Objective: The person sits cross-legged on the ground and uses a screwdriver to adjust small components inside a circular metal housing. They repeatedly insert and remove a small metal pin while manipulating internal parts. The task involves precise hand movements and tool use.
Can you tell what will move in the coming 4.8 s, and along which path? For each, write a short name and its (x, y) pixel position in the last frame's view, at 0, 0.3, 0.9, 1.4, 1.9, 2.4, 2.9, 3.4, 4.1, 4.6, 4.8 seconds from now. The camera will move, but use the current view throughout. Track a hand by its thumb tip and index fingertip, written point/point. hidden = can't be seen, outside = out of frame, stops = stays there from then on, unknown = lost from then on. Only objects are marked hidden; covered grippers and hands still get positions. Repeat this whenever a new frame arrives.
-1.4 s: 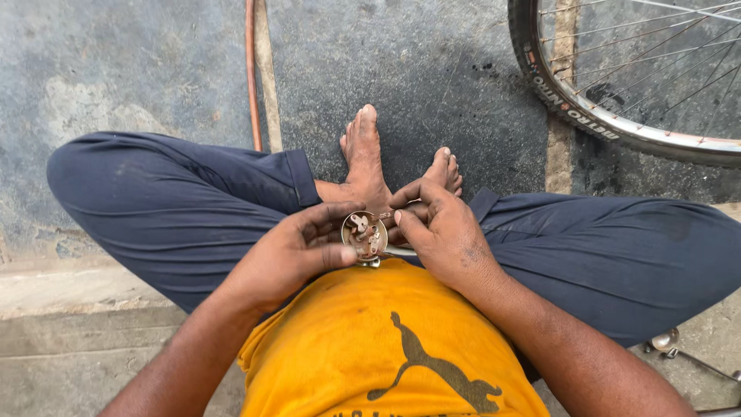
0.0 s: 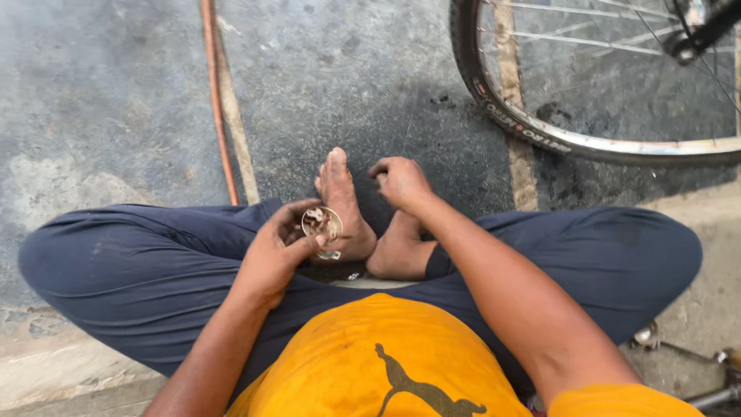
round metal bicycle bell housing: (322, 226) (320, 249) (329, 274) (336, 278) (336, 276) (338, 274) (338, 278) (342, 274) (281, 234) (324, 260) (345, 273)
purple-handled screwdriver: hidden hidden hidden hidden hidden hidden hidden hidden hidden (481, 370) (470, 359)
left hand: (327, 235)/(324, 201) (305, 252)/(322, 223) (321, 251)/(342, 248) (328, 271)/(346, 254) (319, 262)/(343, 250) (323, 259)/(341, 257) (327, 261)/(341, 262) (334, 263)/(348, 255) (294, 230)/(297, 220) unknown
right hand: (379, 174)/(371, 172) (395, 175)/(380, 155) (367, 227)/(355, 221) (342, 277)/(330, 250) (337, 259)/(332, 243) (370, 247)/(365, 243) (345, 274)/(342, 260) (371, 229)/(366, 218) (483, 223)/(496, 209) (480, 381)/(498, 371) (557, 347)/(574, 339)

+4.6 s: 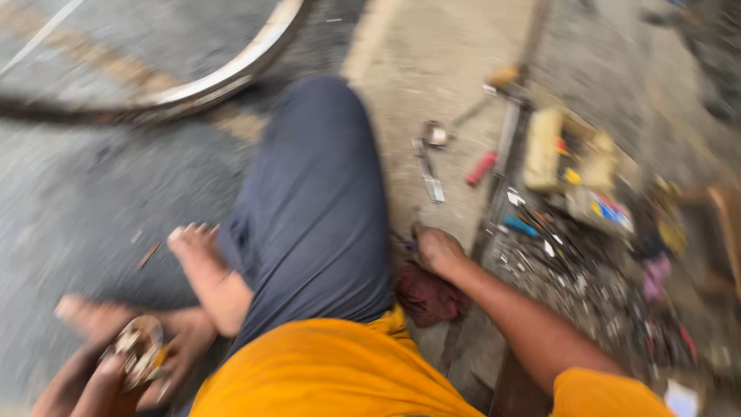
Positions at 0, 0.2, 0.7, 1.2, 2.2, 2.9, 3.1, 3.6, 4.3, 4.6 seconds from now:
round metal bicycle bell housing: (145, 370) (157, 367) (168, 386) (170, 387) (180, 385) (181, 383) (180, 382) (170, 390) stops
purple-handled screwdriver: (409, 244) (366, 271) outside outside outside outside outside outside outside outside
right hand: (414, 253)/(420, 231) (411, 186)/(417, 166) (187, 347)/(134, 369) (171, 373)/(127, 381) (199, 359)/(150, 377) (201, 360)/(155, 372) (201, 362)/(150, 376) (179, 343)/(142, 354) (181, 370)/(141, 382) (184, 370)/(147, 376)

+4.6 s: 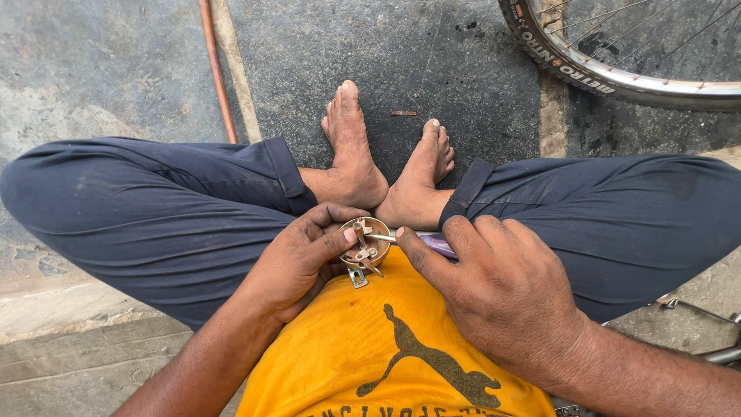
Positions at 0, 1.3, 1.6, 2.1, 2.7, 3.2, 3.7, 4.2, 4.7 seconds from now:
round metal bicycle bell housing: (365, 242) (352, 218) (342, 194) (340, 195) (348, 196) (348, 199) (351, 198) (355, 201) (369, 171)
purple-handled screwdriver: (417, 241) (477, 91) (472, 94) (459, 100) (435, 113) stops
left hand: (353, 226)/(363, 221) (340, 209)/(348, 195) (332, 185)/(340, 175) (325, 181)/(336, 175) (333, 185)/(343, 177) (333, 187)/(343, 177) (337, 187)/(346, 176) (347, 191)/(354, 179) unknown
right hand: (441, 266)/(412, 236) (479, 100)/(478, 88) (440, 103)/(436, 95) (408, 99)/(412, 95) (396, 148)/(389, 147) (397, 155)/(393, 143) (392, 184)/(386, 167) (369, 204)/(370, 191) (372, 204)/(371, 189)

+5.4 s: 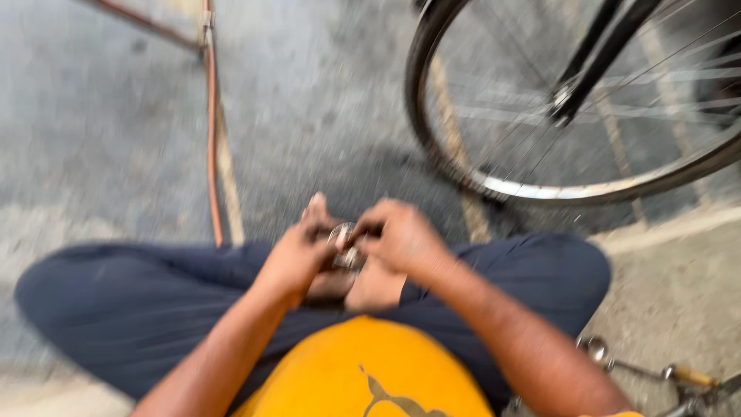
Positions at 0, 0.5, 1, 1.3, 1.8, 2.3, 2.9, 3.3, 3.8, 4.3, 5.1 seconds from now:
round metal bicycle bell housing: (344, 246) (341, 248) (337, 245) (338, 241) (340, 250) (339, 255) (333, 261) (335, 259) (309, 255) (304, 266) (316, 266)
small rusty metal pin: (347, 237) (347, 237) (347, 237) (347, 237) (347, 237) (347, 237) (347, 237) (347, 237) (347, 237) (344, 241) (336, 248)
left hand: (339, 246)/(343, 236) (332, 239)/(335, 229) (330, 236)/(337, 229) (329, 232)/(334, 223) (333, 243)/(338, 233) (330, 248)/(334, 239) (327, 250)/(333, 240) (326, 250)/(332, 241) (301, 251)/(303, 240) (294, 261)/(296, 251) (307, 260)/(310, 251)
right hand: (362, 249)/(360, 238) (352, 245)/(350, 238) (348, 244)/(347, 238) (350, 241)/(351, 235) (349, 251)/(351, 245) (350, 255)/(346, 250) (346, 257)/(342, 252) (345, 252)/(343, 247) (371, 220)/(367, 215) (352, 229)/(351, 224) (350, 249)/(348, 238)

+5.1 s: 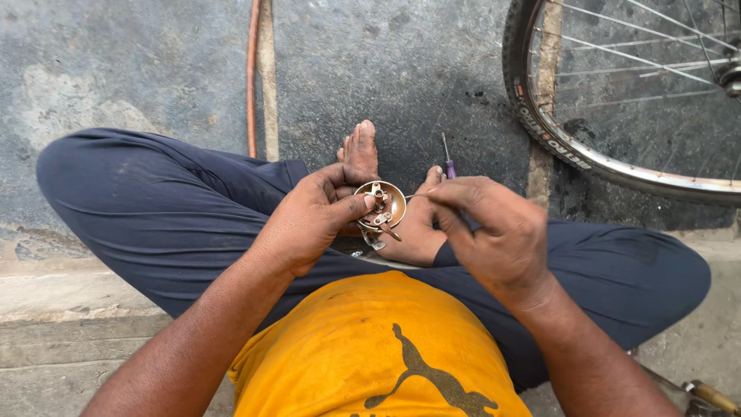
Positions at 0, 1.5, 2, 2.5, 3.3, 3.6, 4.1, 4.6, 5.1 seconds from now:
round metal bicycle bell housing: (379, 206) hidden (357, 232) (334, 227) (353, 209) (366, 209) (373, 208) (377, 211) (380, 214)
small rusty metal pin: (412, 196) hidden hidden hidden (381, 203) (388, 201) (396, 205) (400, 214) (400, 213)
right hand: (430, 202)/(434, 189) outside outside outside (399, 209)/(401, 201) (396, 212)/(402, 203) (413, 216)/(413, 204) (407, 224)/(412, 214) (411, 225)/(418, 220)

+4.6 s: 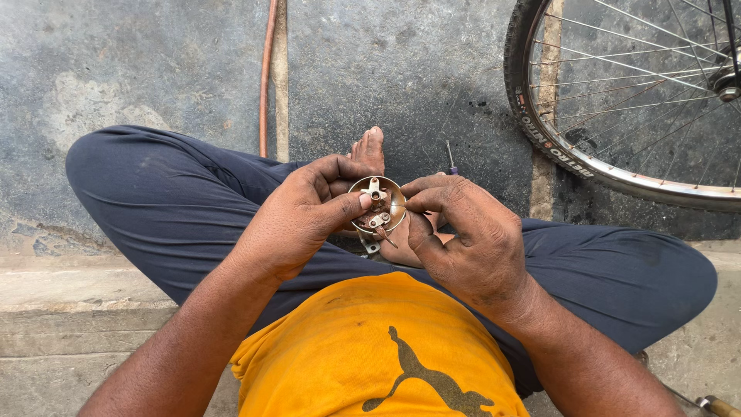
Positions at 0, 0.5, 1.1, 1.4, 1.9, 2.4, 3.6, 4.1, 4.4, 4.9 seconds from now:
round metal bicycle bell housing: (376, 205) (379, 209) (379, 209) (380, 213) (382, 212) (386, 214) (350, 230) (329, 195) (342, 201) (359, 204)
small rusty metal pin: (398, 206) (399, 206) (399, 212) (398, 202) (404, 206) (410, 214) hidden hidden (374, 189) (375, 198)
left hand: (370, 196)/(373, 178) (371, 201)/(374, 183) (372, 201)/(376, 185) (372, 204)/(382, 184) (373, 205)/(383, 187) (382, 207)/(392, 189) (341, 222)/(348, 202) (315, 190)/(324, 169) (333, 188)/(345, 170) (351, 191)/(362, 175)
right hand: (405, 216)/(410, 206) (409, 217)/(416, 210) (409, 222)/(413, 214) (408, 215)/(414, 208) (416, 221)/(420, 210) (422, 229)/(425, 221) outside (375, 164)/(372, 148) (394, 198)/(397, 190) (386, 216)/(391, 199)

